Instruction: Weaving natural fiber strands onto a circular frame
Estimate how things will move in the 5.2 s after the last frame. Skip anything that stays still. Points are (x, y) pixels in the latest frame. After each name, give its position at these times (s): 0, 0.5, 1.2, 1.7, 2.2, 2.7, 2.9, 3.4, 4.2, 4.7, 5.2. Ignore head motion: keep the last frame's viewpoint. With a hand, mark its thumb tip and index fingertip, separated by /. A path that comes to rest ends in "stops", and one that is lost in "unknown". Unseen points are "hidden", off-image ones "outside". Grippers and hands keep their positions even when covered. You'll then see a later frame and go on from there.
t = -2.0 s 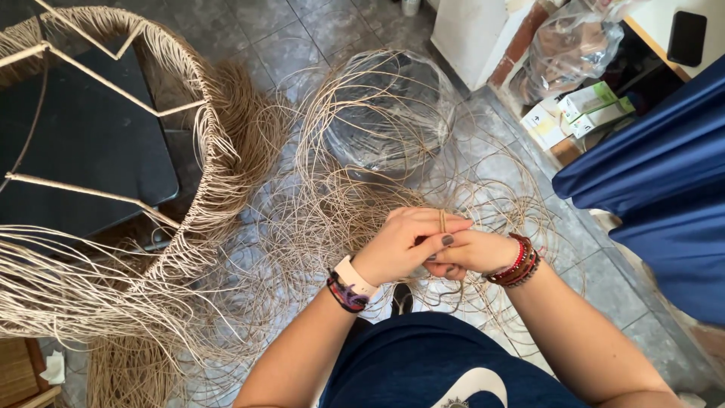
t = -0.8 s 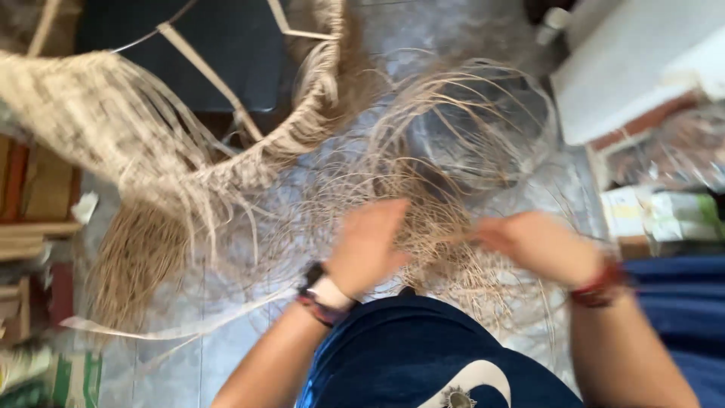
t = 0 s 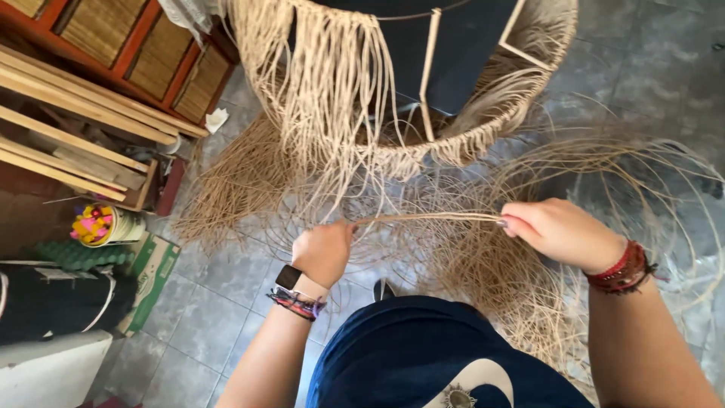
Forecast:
long tan fiber strand: (413, 216) (397, 179) (415, 114) (419, 97) (405, 85) (419, 18) outside (421, 52) (420, 35) (415, 61) (407, 59)
left hand: (354, 226)/(337, 241) (336, 206)/(329, 214) (384, 144)/(380, 150) (396, 109)/(402, 109) (376, 94)/(383, 102) (364, 19)/(384, 32) (404, 40)/(407, 30) (434, 84)/(437, 88) (423, 28)/(418, 25) (428, 92)/(438, 91) (440, 91)/(437, 113)
right hand: (507, 224)/(507, 230) (462, 182)/(476, 192) (455, 98)/(444, 106) (454, 83)/(437, 89) (452, 72)/(447, 80) (457, 10)/(442, 18) outside (434, 62)/(419, 54) (433, 53)/(430, 58) (422, 60)/(424, 60) (418, 53)/(414, 56)

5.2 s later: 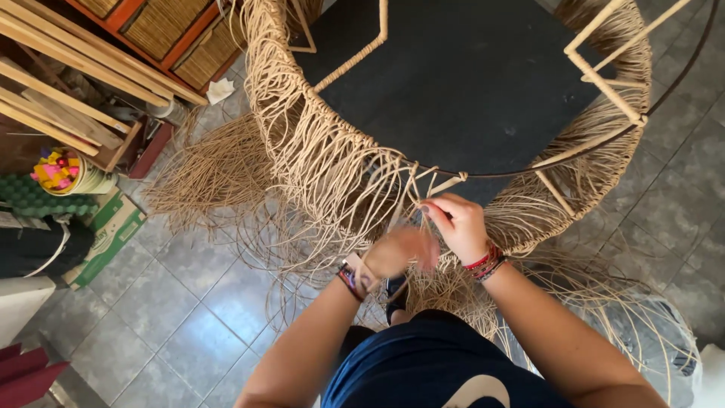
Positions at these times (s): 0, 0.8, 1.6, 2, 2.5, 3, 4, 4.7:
long tan fiber strand: (412, 204) (411, 206) (413, 211) (411, 208) (413, 203) (412, 210) (420, 178) (415, 192)
left hand: (435, 262)/(425, 278) (414, 231)/(433, 226) (421, 248)/(430, 251) (417, 250)/(422, 265) (411, 210)/(425, 213) (410, 281)/(407, 291) (389, 75)/(395, 112) (400, 199)/(407, 204)
right hand: (427, 204)/(421, 204) (419, 209)/(413, 206) (411, 205)/(406, 201) (414, 207)/(406, 207) (421, 204)/(414, 200) (414, 204)/(406, 205) (428, 212)/(417, 204) (404, 244)/(393, 249)

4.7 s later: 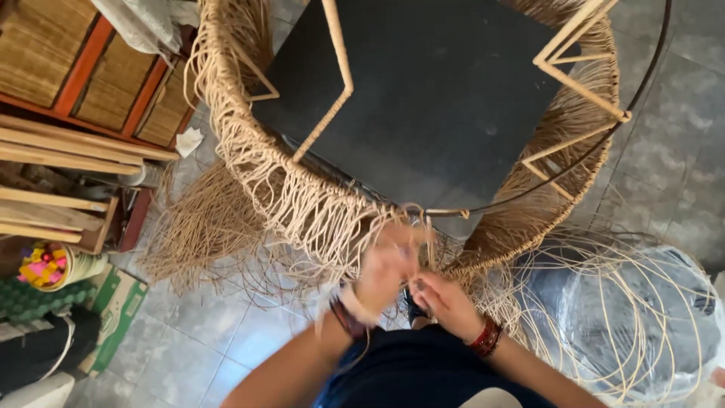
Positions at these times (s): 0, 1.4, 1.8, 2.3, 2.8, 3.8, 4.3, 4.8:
long tan fiber strand: hidden hidden hidden (576, 402) outside outside outside outside
left hand: (411, 260)/(420, 265) (370, 340)/(380, 335) outside outside outside outside outside outside
right hand: (421, 286)/(411, 293) (435, 312)/(438, 285) outside (586, 403)/(567, 395) outside outside outside outside

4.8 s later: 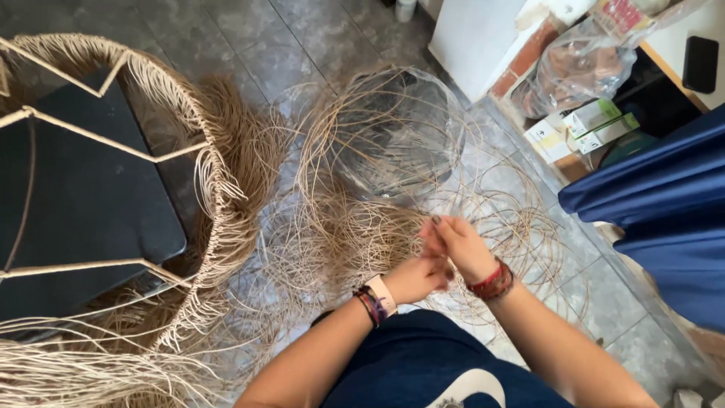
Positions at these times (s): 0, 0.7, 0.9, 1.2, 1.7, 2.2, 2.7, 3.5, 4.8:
long tan fiber strand: (439, 252) (418, 333) (415, 388) outside outside (525, 390) outside outside outside
left hand: (450, 273)/(446, 278) (375, 388)/(365, 386) (407, 339)/(431, 333) outside outside outside/(501, 387) (473, 405)/(484, 396) outside (365, 407)/(362, 399)
right hand: (433, 218)/(417, 234) (483, 311)/(450, 291) outside outside/(432, 383) (522, 399)/outside (548, 382)/(534, 387) outside/(523, 383) outside outside

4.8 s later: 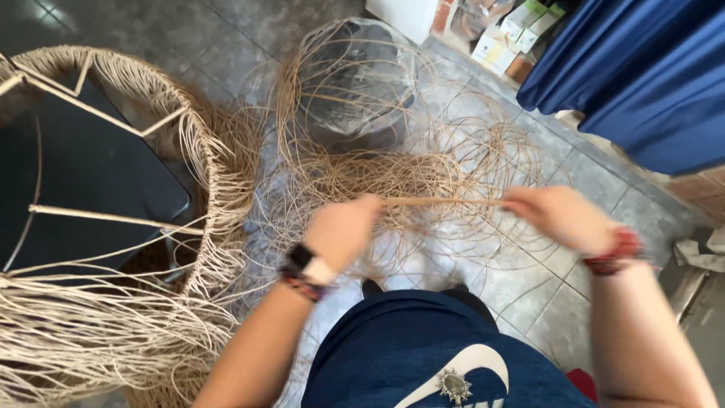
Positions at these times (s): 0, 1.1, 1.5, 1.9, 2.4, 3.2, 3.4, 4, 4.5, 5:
long tan fiber strand: (436, 202) (330, 186) (316, 304) (236, 256) (194, 291) (127, 269) (121, 272) outside (68, 245) (79, 222)
left hand: (375, 215)/(373, 218) (303, 244)/(306, 251) (339, 230)/(313, 225) (273, 282)/(235, 278) (208, 301)/(194, 300) (127, 333)/(134, 330) (112, 339)/(122, 336) (80, 249)/(51, 237) (101, 231)/(107, 233) (75, 224)/(77, 226)
right hand: (512, 209)/(504, 207) (392, 129)/(390, 134) (331, 211)/(329, 211) (265, 258)/(264, 262) (195, 283)/(197, 289) (136, 196)/(138, 210) (135, 197)/(137, 208) outside (49, 230)/(42, 226) (110, 220)/(109, 220)

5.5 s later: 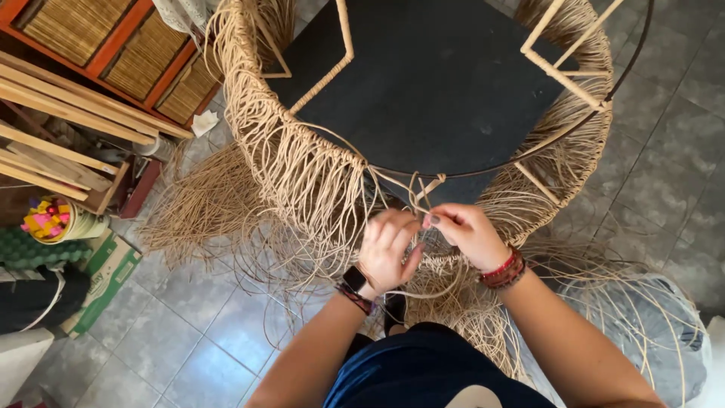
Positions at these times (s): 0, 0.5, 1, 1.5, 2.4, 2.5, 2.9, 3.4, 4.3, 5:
long tan fiber strand: (419, 204) (410, 212) (411, 218) (415, 226) (411, 238) (410, 238) (405, 223) (409, 227) (400, 218) (395, 198)
left hand: (422, 240)/(421, 230) (403, 250)/(416, 240) (406, 233)/(418, 234) (437, 268)/(437, 289) (412, 283)/(423, 292) (406, 285)/(415, 297) (415, 255)/(424, 252) (418, 287)/(420, 298) (396, 287)/(391, 288) (378, 190)/(393, 210)
right hand: (431, 220)/(425, 221) (421, 221)/(419, 220) (420, 219)/(419, 222) (420, 218)/(420, 221) (407, 222)/(407, 227) (409, 222)/(407, 227) (407, 220)/(405, 226) (406, 220)/(403, 224) (402, 218)/(396, 219) (405, 214)/(395, 216)

